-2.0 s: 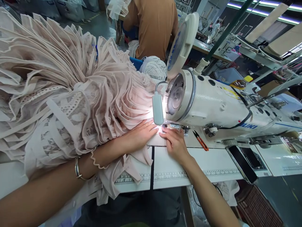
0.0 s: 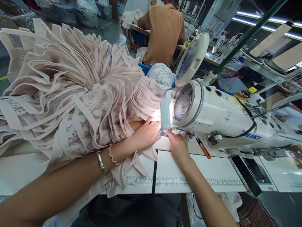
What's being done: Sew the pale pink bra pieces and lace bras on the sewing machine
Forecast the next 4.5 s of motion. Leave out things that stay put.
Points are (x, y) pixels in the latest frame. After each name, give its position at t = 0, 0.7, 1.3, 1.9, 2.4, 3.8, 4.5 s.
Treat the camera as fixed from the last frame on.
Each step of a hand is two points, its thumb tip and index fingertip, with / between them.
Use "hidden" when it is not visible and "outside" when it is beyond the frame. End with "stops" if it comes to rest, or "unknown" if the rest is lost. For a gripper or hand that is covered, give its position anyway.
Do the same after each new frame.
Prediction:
pale pink lace bra piece: (159, 128) (159, 123) (157, 121) hidden hidden hidden hidden
pale pink lace bra piece: hidden hidden hidden (144, 127) (149, 130) (151, 132) (151, 134)
left hand: (161, 135)/(161, 130) (160, 134)/(161, 130) (157, 140)/(154, 143) (150, 136)/(152, 140) (149, 146)/(164, 144) (155, 142)/(159, 140) (157, 147)/(165, 144)
right hand: (175, 140)/(165, 131) (174, 141)/(164, 130) (175, 140)/(164, 130) (177, 134)/(176, 131) (186, 137)/(182, 135) (169, 138)/(168, 138) (170, 140)/(167, 141)

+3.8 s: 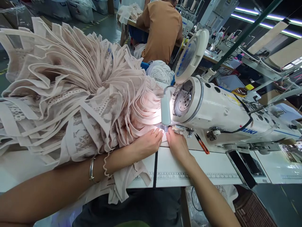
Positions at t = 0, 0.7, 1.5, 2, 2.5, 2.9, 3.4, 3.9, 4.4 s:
pale pink lace bra piece: (151, 129) (151, 131) (150, 130) (154, 130) (154, 129) (156, 129) (157, 129) (160, 137) (160, 138)
left hand: (155, 138)/(159, 137) (157, 144)/(165, 140) (159, 141)/(162, 141) (162, 141)/(166, 136) (161, 139)/(165, 136) (161, 137)/(165, 134) (160, 137)/(163, 135) (155, 133)/(160, 134) (158, 133)/(160, 132)
right hand: (169, 135)/(167, 135) (170, 137)/(167, 138) (166, 142)/(163, 135) (173, 137)/(164, 129) (173, 137)/(164, 129) (175, 137)/(163, 128) (172, 136)/(163, 128) (173, 136)/(163, 133) (174, 136)/(165, 131)

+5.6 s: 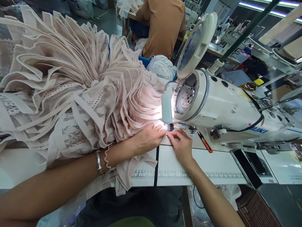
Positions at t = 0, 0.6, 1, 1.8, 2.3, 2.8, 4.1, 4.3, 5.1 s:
pale pink lace bra piece: (161, 132) (161, 136) (160, 137) (162, 135) (162, 135) (161, 130) (159, 117) (158, 117) (159, 113)
left hand: (159, 133)/(158, 138) (154, 133)/(162, 133) (152, 133)/(164, 133) (159, 126)/(162, 128) (158, 124)/(160, 123) (163, 131)/(159, 127) (156, 124)/(157, 127) (156, 124)/(157, 126) (157, 126)/(161, 129)
right hand: (170, 133)/(169, 137) (174, 137)/(164, 137) (174, 137)/(164, 137) (174, 136)/(164, 128) (174, 134)/(167, 125) (176, 133)/(167, 132) (178, 135)/(167, 124) (177, 135)/(166, 124) (161, 141)/(161, 137)

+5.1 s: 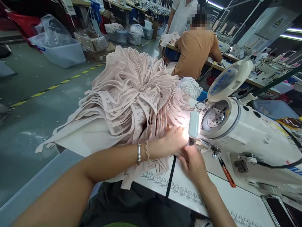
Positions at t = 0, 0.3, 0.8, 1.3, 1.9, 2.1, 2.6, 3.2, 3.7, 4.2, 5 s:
pale pink lace bra piece: hidden (174, 142) (168, 131) (176, 143) (173, 137) (172, 135) (172, 139) (173, 138) (175, 139) (174, 138) (177, 138)
left hand: (178, 137)/(180, 142) (156, 143)/(159, 148) (162, 143)/(164, 147) (174, 140)/(175, 144) (174, 146)/(175, 147) (177, 144)/(183, 146) (176, 153)/(183, 150) (178, 148)/(181, 149) (182, 152)/(186, 150) (182, 151)/(185, 149) (181, 148)/(185, 147)
right hand: (180, 153)/(179, 149) (188, 150)/(188, 154) (207, 155)/(200, 150) (192, 155)/(189, 150) (189, 149)/(188, 149) (189, 149)/(188, 152) (190, 149)/(188, 151) (185, 153)/(183, 145) (194, 151)/(185, 141) stops

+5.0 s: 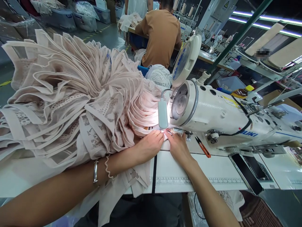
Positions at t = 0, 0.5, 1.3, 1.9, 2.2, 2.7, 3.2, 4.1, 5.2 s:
pale pink lace bra piece: (156, 131) (160, 139) (159, 139) (160, 139) (160, 138) (161, 138) (160, 141) (160, 140) (160, 137)
left hand: (160, 140)/(165, 138) (154, 135)/(155, 140) (159, 137)/(162, 138) (157, 137)/(161, 138) (157, 140)/(156, 143) (158, 137)/(156, 142) (157, 137)/(157, 141) (156, 135)/(156, 137) (158, 132)/(158, 130)
right hand: (173, 140)/(163, 131) (175, 139)/(163, 134) (166, 139)/(163, 135) (169, 140)/(164, 135) (165, 140)/(164, 142) (168, 140)/(164, 140) (172, 142)/(163, 141) (170, 141)/(162, 137) (174, 137)/(166, 136)

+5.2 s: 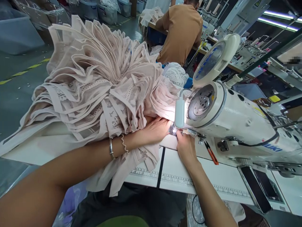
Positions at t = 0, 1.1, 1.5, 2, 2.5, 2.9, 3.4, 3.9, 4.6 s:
pale pink lace bra piece: (169, 136) (168, 124) (168, 121) (167, 119) (165, 112) hidden hidden hidden hidden
pale pink lace bra piece: hidden hidden hidden hidden hidden (151, 137) (159, 137) (156, 125) (155, 128)
left hand: (168, 130)/(168, 128) (167, 130)/(171, 123) (167, 130)/(171, 122) (167, 124)/(167, 126) (170, 123)/(176, 122) (143, 169)/(142, 173) (155, 169)/(143, 174) (151, 137)/(153, 142) (151, 139)/(161, 138)
right hand: (183, 137)/(175, 135) (183, 140)/(173, 129) (182, 141)/(173, 129) (182, 139)/(173, 129) (177, 136)/(174, 131) (159, 145)/(160, 144) (168, 144)/(170, 140) (199, 138)/(194, 135) (178, 142)/(176, 143)

